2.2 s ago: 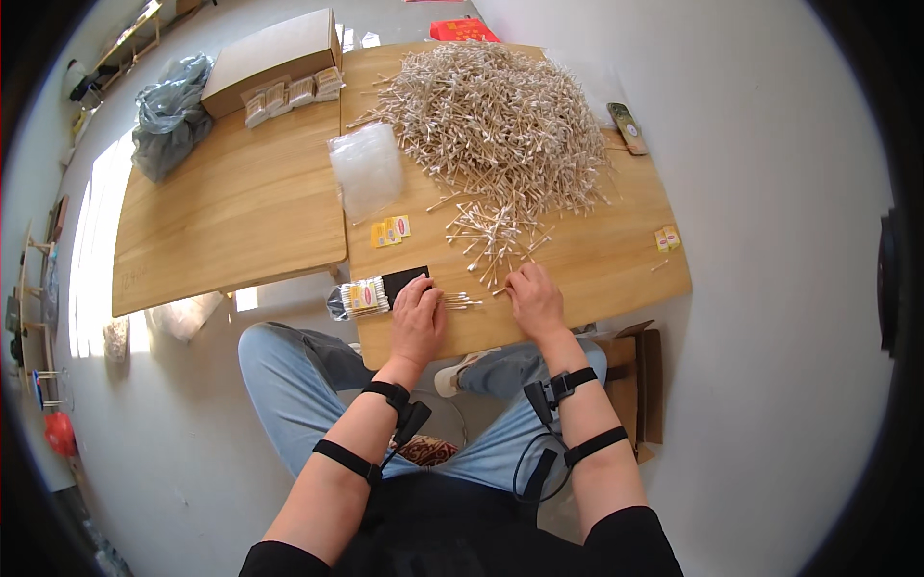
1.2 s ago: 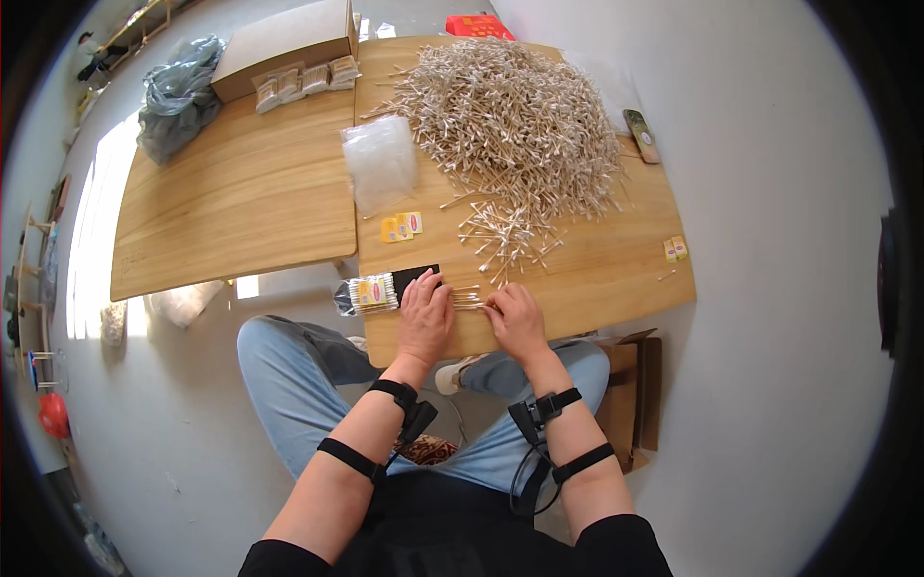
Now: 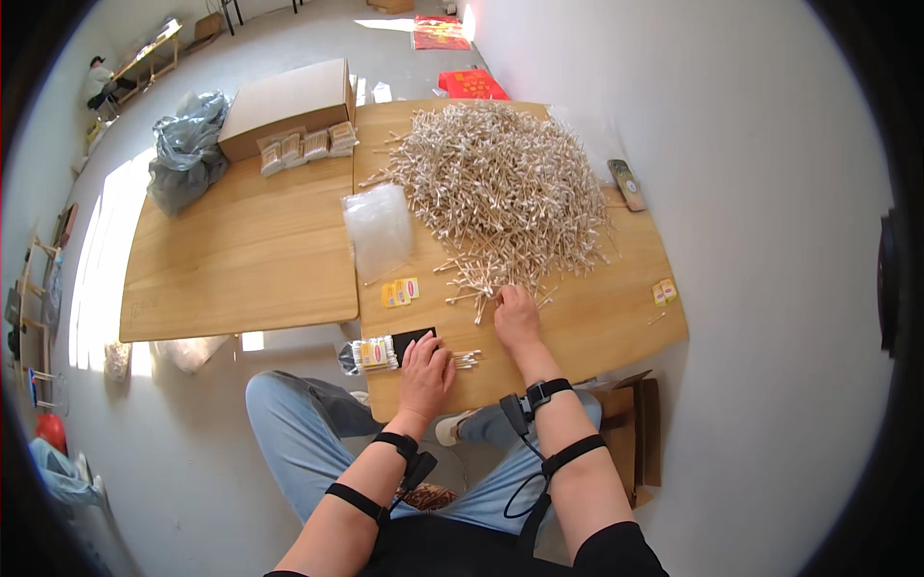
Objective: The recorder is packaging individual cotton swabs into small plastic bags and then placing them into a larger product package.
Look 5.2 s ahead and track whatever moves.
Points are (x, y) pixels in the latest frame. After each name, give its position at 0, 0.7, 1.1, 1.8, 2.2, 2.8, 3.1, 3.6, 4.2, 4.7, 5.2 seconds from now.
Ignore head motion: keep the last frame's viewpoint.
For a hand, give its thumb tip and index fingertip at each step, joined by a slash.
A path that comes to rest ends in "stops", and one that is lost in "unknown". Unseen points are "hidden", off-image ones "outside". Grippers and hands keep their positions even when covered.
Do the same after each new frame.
small bunch of cotton swabs: (491, 296) (469, 317) (457, 323) (456, 323) (451, 330) hidden hidden hidden hidden hidden hidden
cotton swab: hidden hidden hidden hidden hidden hidden hidden (482, 293) (465, 318) (452, 327) hidden
left hand: (452, 360)/(449, 351) (452, 358)/(445, 344) (456, 360)/(454, 345) (452, 359)/(444, 338) (449, 358)/(441, 333) (451, 357)/(446, 337) (453, 360)/(449, 346) (454, 358)/(450, 345) (449, 356)/(443, 337) stops
right hand: (503, 301)/(502, 295) (480, 324)/(478, 317) (465, 331)/(472, 328) (468, 325)/(472, 323) (459, 329)/(465, 325) (450, 317)/(455, 308) (453, 309)/(463, 300) (490, 301)/(498, 291) (479, 336)/(478, 332) (465, 322)/(468, 316) (459, 327)/(466, 323)

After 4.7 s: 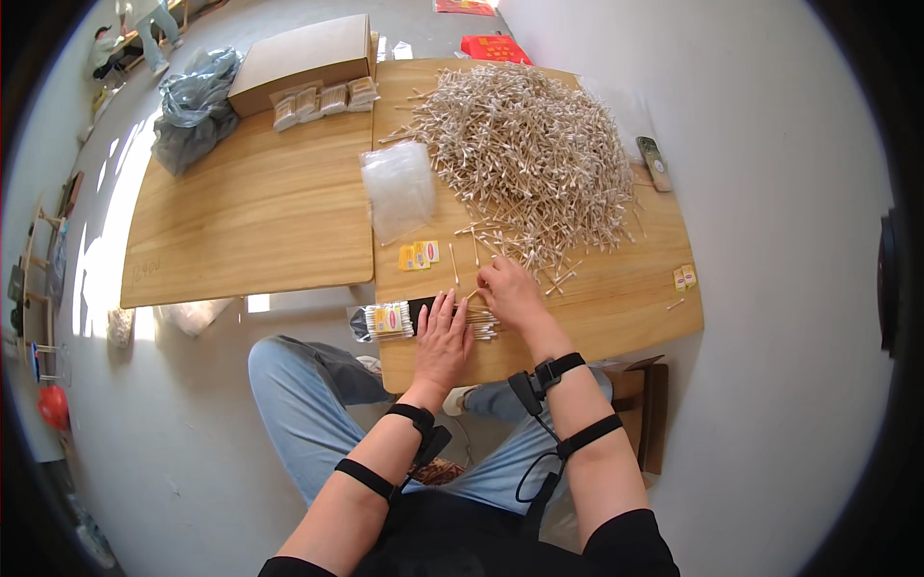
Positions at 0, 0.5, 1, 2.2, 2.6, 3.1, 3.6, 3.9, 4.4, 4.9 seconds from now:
blue and white wipe sachet: hidden hidden hidden hidden hidden hidden (267, 249) (267, 249) (283, 283) (385, 342)
blue and white wipe sachet: hidden hidden hidden hidden hidden hidden (293, 251) (293, 251) (292, 274) (428, 364)
cotton swab: (453, 264) (453, 264) (464, 301) hidden hidden hidden hidden hidden hidden hidden
left hand: (470, 328)/(464, 298) (470, 330)/(460, 298) (468, 330)/(459, 302) (451, 310)/(444, 283) (441, 301)/(443, 278) (450, 304)/(444, 279) (375, 307)/(370, 283) (307, 284)/(283, 262) (304, 290)/(298, 282) (378, 342)/(392, 339)
right hand: (483, 291)/(486, 285) (476, 296)/(484, 292) (476, 306)/(482, 302) (500, 296)/(490, 283) (491, 296)/(477, 284) (510, 296)/(494, 282) (588, 317)/(570, 303) (595, 331)/(582, 323) (593, 326)/(582, 324) (452, 346)/(445, 335)

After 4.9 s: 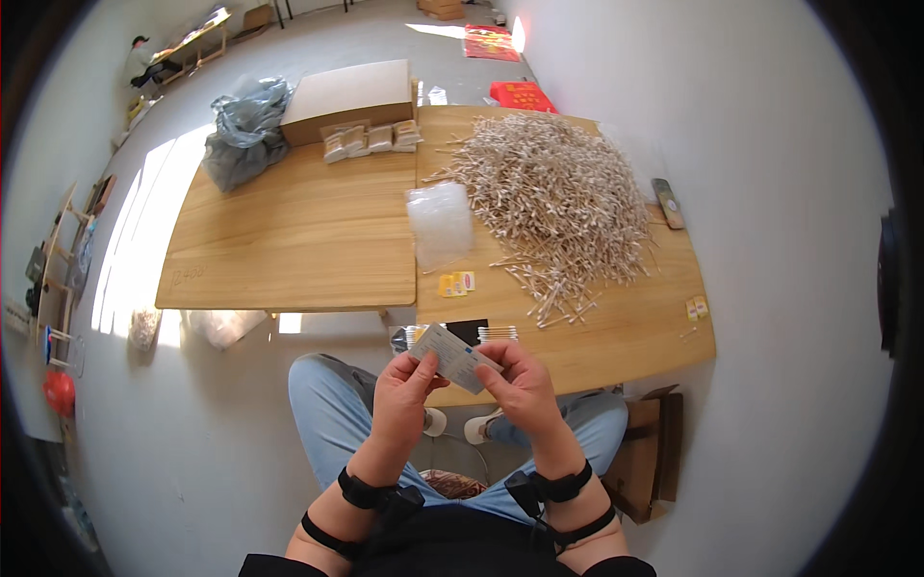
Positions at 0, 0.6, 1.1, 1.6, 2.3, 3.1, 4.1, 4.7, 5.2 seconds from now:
blue and white wipe sachet: (436, 348) (477, 451) (403, 402) (484, 410) (527, 423) (502, 421) (495, 434) (507, 417) (486, 421)
blue and white wipe sachet: (471, 369) (494, 456) (657, 368) (704, 339) stops
left hand: (425, 353)/(437, 352) (471, 457)/(463, 455) (394, 380)/(393, 384) (474, 403)/(473, 406) (497, 417)/(496, 425) (475, 421)/(475, 427) (470, 413)/(480, 423) (492, 438)/(485, 412) (478, 430)/(477, 421)
right hand: (491, 358)/(484, 349) (478, 462)/(479, 459) (659, 363)/(648, 365) (683, 358)/(681, 358) (530, 415)/(524, 413) (521, 413)/(515, 428) (511, 421)/(506, 424) (526, 404)/(523, 410) (503, 421)/(504, 410)

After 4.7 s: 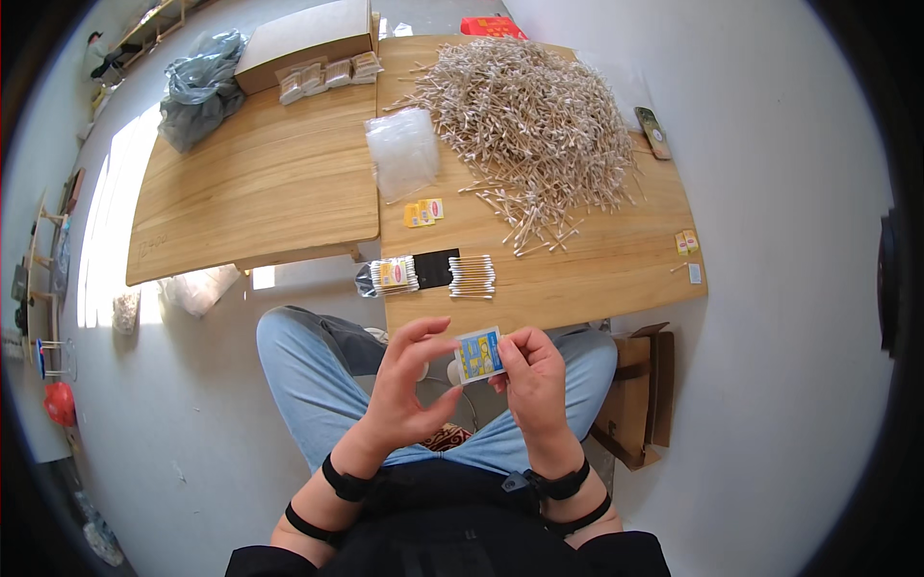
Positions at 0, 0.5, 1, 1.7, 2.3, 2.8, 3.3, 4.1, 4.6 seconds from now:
blue and white wipe sachet: (479, 355) (455, 360) (453, 365) (455, 372) (453, 351) stops
left hand: (465, 380)/(454, 350) (451, 371)/(449, 361) (445, 376)/(446, 374) (445, 379)/(448, 375) (447, 361)/(443, 357) (462, 369)/(458, 360) (462, 368)/(458, 360) (451, 367)/(453, 363) (448, 369)/(457, 358)
right hand: (503, 339)/(500, 347) (477, 360)/(477, 347) (463, 378)/(464, 368) (460, 374)/(466, 372) (457, 362)/(451, 349) (466, 361)/(467, 359) (468, 354)/(473, 353) (462, 352)/(469, 355) (465, 341)/(471, 348)

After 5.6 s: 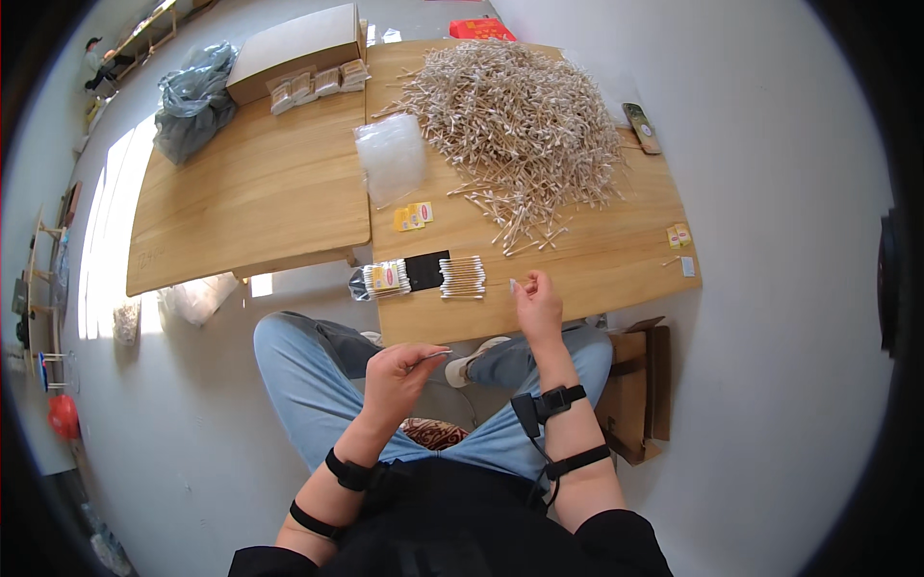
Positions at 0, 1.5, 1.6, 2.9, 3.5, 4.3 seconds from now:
blue and white wipe sachet: (439, 353) (442, 382) (442, 381) (444, 363) stops
left hand: (440, 360)/(440, 351) (445, 383)/(448, 370) (447, 384)/(449, 371) (430, 365)/(440, 349) (433, 372)/(441, 356) (447, 370)/(449, 360)
right hand: (519, 284)/(527, 277) (463, 380)/(465, 372) (463, 380)/(466, 371) (457, 372)/(460, 364) stops

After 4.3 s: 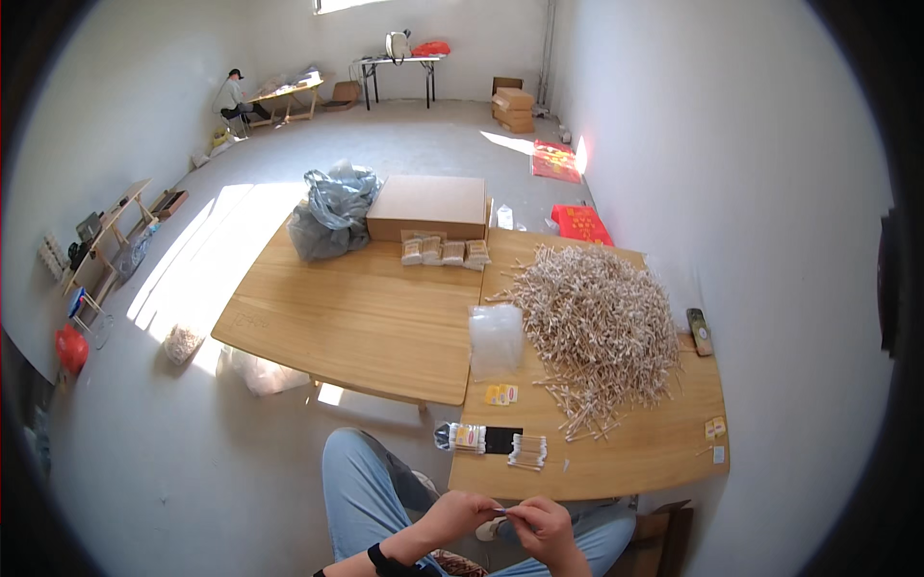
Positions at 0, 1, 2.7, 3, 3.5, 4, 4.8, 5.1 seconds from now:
blue and white wipe sachet: (501, 511) (503, 509) (492, 483) (492, 490) (493, 496) (497, 507) (493, 492) (535, 478)
folded white wipe: hidden hidden hidden hidden hidden hidden (547, 486) (602, 481)
left hand: (497, 515)/(500, 509) (502, 508)/(494, 506) (485, 482)/(493, 477) (485, 491)/(496, 482) (483, 501)/(493, 490) (488, 511)/(500, 503) (487, 494)/(488, 495) (530, 478)/(525, 481)
right hand: (511, 517)/(512, 513) (508, 512)/(511, 506) (524, 496)/(531, 492) (513, 496)/(519, 493) (511, 499)/(514, 496) (512, 510)/(514, 507) (559, 495)/(558, 493) (608, 487)/(607, 486)

